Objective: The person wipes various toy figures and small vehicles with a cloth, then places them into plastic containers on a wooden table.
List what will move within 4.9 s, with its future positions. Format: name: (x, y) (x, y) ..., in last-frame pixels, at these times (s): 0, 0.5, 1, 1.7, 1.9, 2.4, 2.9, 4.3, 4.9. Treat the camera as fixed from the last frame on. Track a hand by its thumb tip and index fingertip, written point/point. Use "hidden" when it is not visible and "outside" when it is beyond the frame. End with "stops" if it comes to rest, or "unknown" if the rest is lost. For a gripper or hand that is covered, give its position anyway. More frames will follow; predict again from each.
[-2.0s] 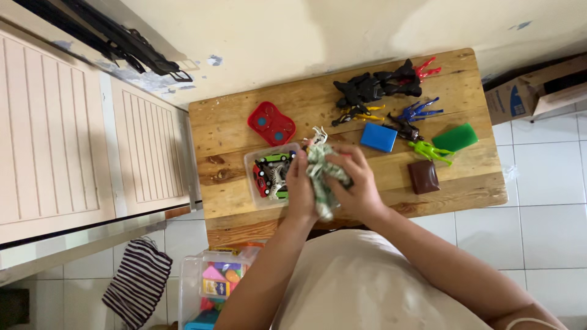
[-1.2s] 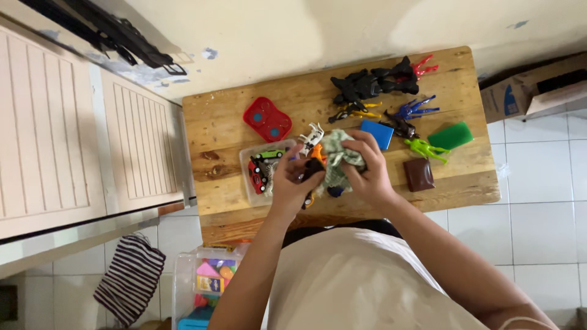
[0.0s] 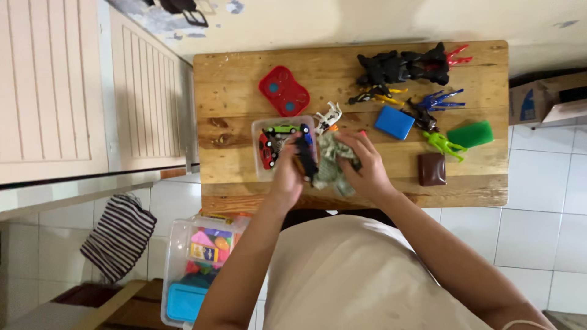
green checked cloth: (334, 162) (346, 186) (347, 194) (347, 194) (347, 194) (347, 194) (347, 194) (358, 167) (372, 158)
yellow and black toy car: (305, 159) (293, 147) (306, 137) (274, 132) (272, 132) (283, 128) stops
dark blue toy car: (348, 167) (348, 167) (348, 167) (348, 167) (348, 167) (348, 167) (355, 164) (331, 155) (327, 159)
left hand: (289, 145)/(300, 134) (280, 136)/(279, 125) (269, 156)/(259, 149) (273, 164)/(258, 148) (265, 160)/(252, 144) (284, 154)/(275, 138) (347, 177)/(344, 169) (322, 156)/(331, 157) (316, 160)/(325, 158)
right hand: (342, 160)/(338, 138) (342, 180)/(330, 165) (316, 143)/(320, 133) (289, 137)/(285, 121) (287, 139)/(285, 125) (347, 160)/(348, 154) (391, 159)/(391, 152) (351, 179)/(348, 156) (376, 158)/(381, 141)

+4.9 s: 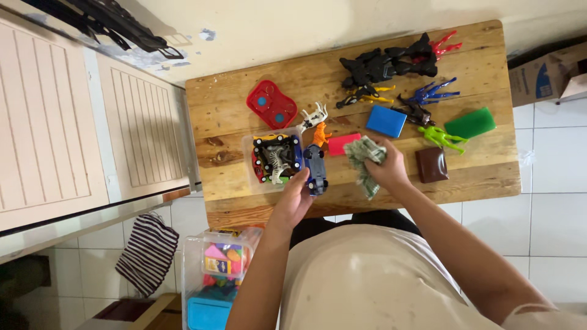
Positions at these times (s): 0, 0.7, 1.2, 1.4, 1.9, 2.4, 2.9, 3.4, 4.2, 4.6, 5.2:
green checked cloth: (366, 161) (353, 157) (342, 164) (329, 179) (321, 179) (330, 157) (349, 144) (339, 151) (323, 170) (327, 153) (327, 178)
dark blue toy car: (316, 170) (318, 160) (317, 175) (304, 151) (298, 145) (310, 152) (326, 170) (302, 163) (299, 148) (314, 159) (288, 145)
left hand: (305, 171)/(315, 168) (314, 165)/(316, 156) (318, 180)/(318, 164) (309, 165)/(311, 152) (303, 158)/(307, 146) (317, 159)/(323, 148) (321, 174)/(329, 163) (298, 168)/(304, 156) (299, 156)/(307, 147) (317, 163)/(323, 152) (292, 149)/(295, 140)
right hand: (368, 162)/(372, 144) (354, 149)/(351, 132) (347, 166)/(338, 138) (329, 184)/(322, 159) (325, 194)/(318, 167) (338, 172)/(328, 148) (341, 144)/(344, 132) (338, 154)/(336, 132) (320, 179)/(310, 161) (327, 159)/(322, 144) (323, 174)/(309, 159)

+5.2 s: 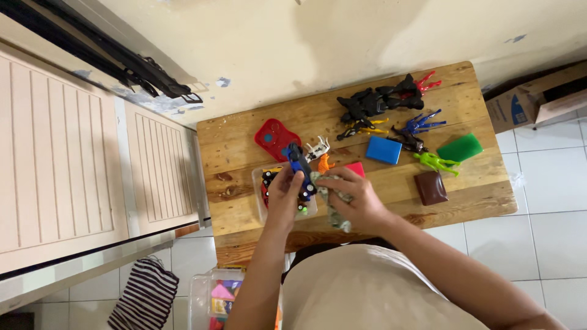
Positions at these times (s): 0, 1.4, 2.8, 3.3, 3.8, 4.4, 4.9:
green checked cloth: (336, 200) (333, 174) (337, 175) (350, 161) (361, 159) (338, 177) (336, 183)
dark blue toy car: (301, 171) (310, 177) (327, 196) (328, 185) (330, 187) (318, 175) (313, 165)
left hand: (301, 176)/(302, 167) (299, 169)/(314, 171) (309, 168)/(332, 160) (307, 171)/(336, 170) (312, 172)/(336, 185) (310, 170)/(308, 149) (310, 169)/(310, 154)
right hand: (333, 196)/(319, 183) (331, 176)/(327, 156) (334, 189)/(331, 172) (345, 159)/(344, 143) (360, 156)/(358, 142) (333, 187)/(325, 171) (335, 192)/(321, 182)

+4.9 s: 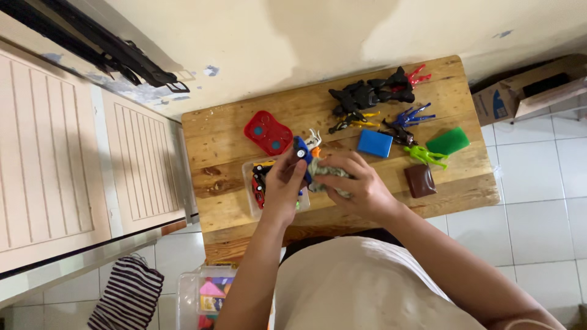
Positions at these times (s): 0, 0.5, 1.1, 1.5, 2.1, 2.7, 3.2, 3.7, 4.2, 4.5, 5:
green checked cloth: (328, 177) (338, 179) (336, 176) (337, 171) (345, 179) (326, 175) (334, 204) (318, 215) stops
dark blue toy car: (304, 159) (301, 164) (316, 174) (317, 171) (302, 169) (298, 184) (283, 185) (309, 202) (289, 205) (286, 208) (282, 210)
left hand: (301, 164)/(301, 148) (291, 162)/(295, 151) (308, 169)/(318, 164) (309, 168)/(316, 158) (287, 168)/(296, 165) (295, 170)/(300, 166) (256, 174)/(270, 168) (295, 194)/(276, 174) (274, 196)/(241, 184) (272, 196)/(259, 184) (269, 198)/(254, 185)
right hand: (328, 186)/(314, 177) (333, 183)/(325, 173) (338, 179)/(332, 163) (334, 175)/(334, 154) (339, 187)/(346, 169) (327, 181)/(331, 157) (336, 210)/(326, 196) (307, 192)/(299, 186) (297, 213)/(287, 197) (300, 213)/(288, 205) (294, 212)/(284, 207)

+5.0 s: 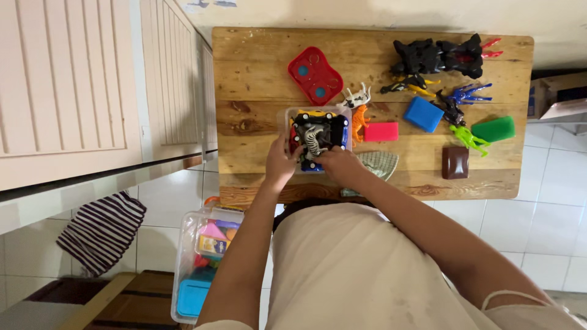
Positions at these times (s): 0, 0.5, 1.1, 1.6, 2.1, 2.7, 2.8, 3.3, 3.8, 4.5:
left hand: (302, 148)/(288, 131) (306, 157)/(297, 136) (311, 168)/(307, 156) (310, 170)/(305, 160) (309, 164)/(302, 153) (302, 144)/(290, 126) (297, 134)/(287, 128) (293, 118)/(280, 115) (295, 142)/(287, 131) (316, 173)/(303, 151)
right hand: (325, 168)/(315, 161) (320, 158)/(314, 147) (318, 152)/(309, 146) (321, 149)/(313, 136) (314, 156)/(316, 140) (323, 168)/(318, 153) (322, 170)/(317, 156) (321, 171)/(313, 162) (319, 172)/(315, 163) (341, 159)/(340, 147)

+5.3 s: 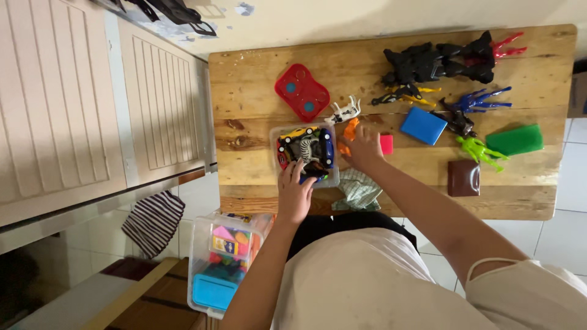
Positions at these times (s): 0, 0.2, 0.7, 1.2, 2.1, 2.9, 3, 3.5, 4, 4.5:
green checked cloth: (359, 191) (359, 191) (360, 192) (366, 159) (365, 157) (392, 136) (396, 140) (356, 186) (370, 167) (386, 150)
dark blue toy car: (314, 174) (314, 173) (301, 187) stops
orange toy tiger: (349, 135) (357, 134) (329, 174) (326, 178) (350, 186) (362, 182) (351, 172) (340, 149) (337, 163) (345, 163)
pink rectangular block: (383, 144) (394, 137) (395, 141) (395, 141) (395, 141) (395, 141) (395, 141) (395, 141) (395, 141) hidden
left hand: (310, 189)/(314, 180) (311, 188)/(314, 176) (329, 162)/(333, 158) (314, 165)/(328, 163) (339, 161)/(350, 171) (355, 177)/(369, 176) (345, 159)/(360, 159) (330, 153)/(341, 150) (335, 154)/(338, 145) (330, 158)/(338, 142)
right hand: (345, 157)/(341, 138) (351, 154)/(349, 134) (365, 175)/(363, 160) (374, 171)/(377, 151) (364, 169)/(376, 159) (402, 126)/(398, 120) (411, 131)/(409, 116) (368, 206)/(353, 188) (380, 167)/(379, 140) (396, 157)/(401, 132)

